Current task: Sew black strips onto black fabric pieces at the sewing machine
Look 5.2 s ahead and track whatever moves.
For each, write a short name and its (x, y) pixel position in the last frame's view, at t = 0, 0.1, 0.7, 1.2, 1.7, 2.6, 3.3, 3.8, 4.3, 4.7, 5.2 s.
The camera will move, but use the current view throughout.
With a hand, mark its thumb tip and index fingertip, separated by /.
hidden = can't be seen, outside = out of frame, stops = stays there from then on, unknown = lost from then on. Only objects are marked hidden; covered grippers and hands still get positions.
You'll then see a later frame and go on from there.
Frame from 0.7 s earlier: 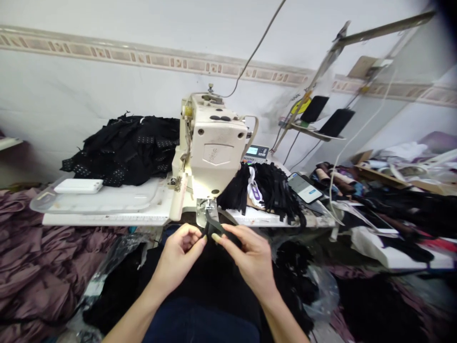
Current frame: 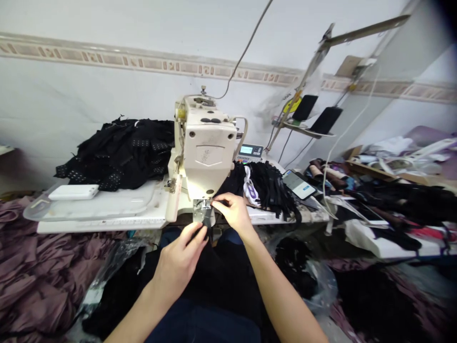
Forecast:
black fabric piece: (208, 270) (209, 269) (209, 269) (193, 270) (189, 262) (203, 283) (204, 284) (209, 274) (211, 274) (214, 274) (214, 276)
narrow black strip: (210, 219) (210, 219) (212, 218) (213, 224) (218, 240) hidden hidden hidden hidden hidden hidden
left hand: (201, 241)/(207, 226) (205, 243)/(211, 228) (209, 235)/(209, 217) (171, 249)/(172, 253) (171, 237)/(176, 228) (192, 262)/(196, 257) (199, 252)/(206, 245) (206, 241)/(215, 228) (208, 240)/(220, 224) (209, 239)/(218, 225) (214, 244)/(216, 226)
right hand: (212, 201)/(211, 202) (212, 200)/(210, 201) (210, 193)/(209, 193) (218, 241)/(222, 244) (205, 276)/(221, 285) (216, 266)/(215, 272) (208, 231)/(207, 237) (206, 222)/(201, 217) (222, 214)/(215, 215) (214, 215)/(215, 215) (210, 210)/(210, 213)

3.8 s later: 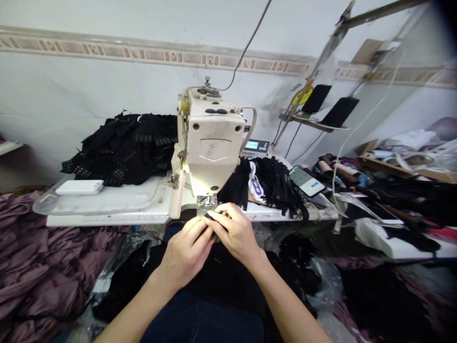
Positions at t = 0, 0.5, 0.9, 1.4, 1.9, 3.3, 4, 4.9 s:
black fabric piece: (212, 272) (215, 272) (218, 271) (218, 274) (217, 270) (258, 283) hidden hidden
black fabric piece: hidden hidden hidden hidden hidden hidden (205, 274) (206, 291)
left hand: (209, 238)/(219, 226) (212, 237)/(224, 222) (213, 236)/(222, 222) (218, 241)/(220, 224) (218, 234)/(219, 216) (195, 270)/(199, 267) (169, 296)/(183, 281) (219, 260)/(215, 257)
right hand: (209, 219)/(204, 214) (226, 211)/(218, 212) (217, 212)/(218, 212) (214, 207)/(213, 210) (222, 213)/(220, 221) (295, 282)/(316, 303) (235, 257)/(244, 257) (251, 322)/(266, 311)

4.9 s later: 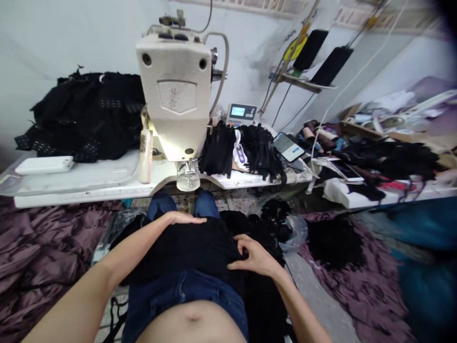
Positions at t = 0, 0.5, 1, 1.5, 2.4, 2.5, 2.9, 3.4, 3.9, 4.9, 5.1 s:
black fabric piece: (193, 248) (199, 244) (189, 236) (185, 242) (190, 236) (188, 235) (184, 226) (192, 229) (192, 234) stops
left hand: (204, 223)/(201, 221) (199, 219)/(196, 205) (204, 247)/(206, 243) (193, 241)/(192, 244) (199, 215)/(196, 226) (196, 213)/(189, 227) (176, 190)/(180, 186) (193, 204)/(197, 189) (196, 202)/(200, 188) (198, 205)/(199, 190) (198, 205)/(199, 191)
right hand: (230, 264)/(243, 256) (232, 242)/(236, 234) (223, 234)/(222, 236) (186, 236)/(188, 229) (195, 214)/(194, 209) (188, 211)/(192, 209) (184, 178)/(191, 183) (195, 188)/(188, 181) (203, 192)/(200, 205) (188, 178)/(195, 183) (195, 177)/(198, 184)

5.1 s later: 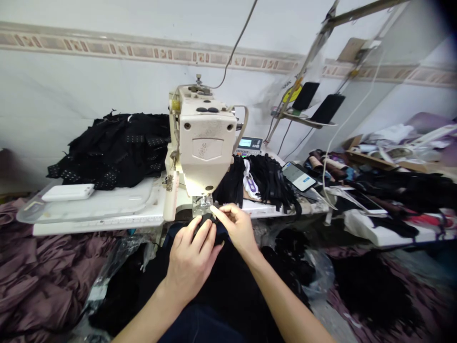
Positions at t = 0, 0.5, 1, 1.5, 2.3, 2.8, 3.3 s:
black fabric piece: (214, 278) (217, 279) (216, 275) (207, 272) (215, 282) (212, 287) (208, 282)
left hand: (216, 242)/(217, 226) (219, 237)/(217, 221) (211, 232)/(214, 218) (190, 234)/(191, 239) (224, 266)/(223, 264) (231, 279)/(228, 279) (204, 240)/(209, 233)
right hand: (213, 211)/(215, 217) (227, 221)/(228, 228) (220, 229)/(225, 234) (221, 229)/(223, 232) (229, 261)/(241, 262) (217, 266)/(212, 242) (211, 221)/(215, 227)

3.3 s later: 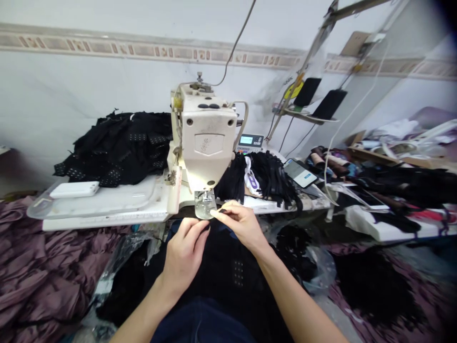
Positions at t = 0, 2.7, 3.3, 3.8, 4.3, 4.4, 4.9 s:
narrow black strip: hidden hidden hidden (282, 169) (251, 210) (232, 249) (230, 256)
right hand: (214, 214)/(217, 221) (254, 165)/(252, 166) (258, 153)/(257, 158) (272, 153)/(276, 156) (250, 214)/(246, 207) (237, 245)/(232, 246) (240, 230)/(242, 235)

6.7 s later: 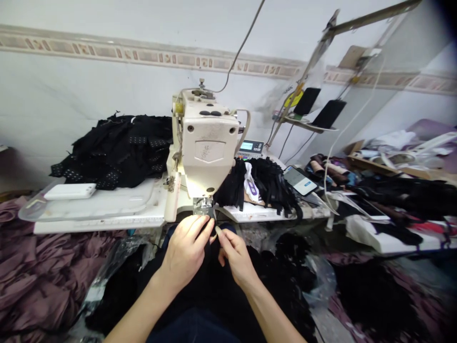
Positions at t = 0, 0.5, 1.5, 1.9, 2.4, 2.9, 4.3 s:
narrow black strip: (214, 228) (215, 229) (215, 228) (212, 223) (213, 216) (211, 213) hidden
left hand: (203, 235)/(217, 220) (208, 235)/(215, 215) (202, 234)/(197, 244) (208, 239)/(215, 238) (213, 241)/(213, 222) (205, 234)/(209, 219) (208, 255)/(206, 265)
right hand: (217, 231)/(213, 243) (216, 224)/(215, 237) (209, 238)/(217, 225) (214, 212)/(217, 214) (210, 196)/(210, 195) (211, 190)/(212, 192) (201, 252)/(205, 253)

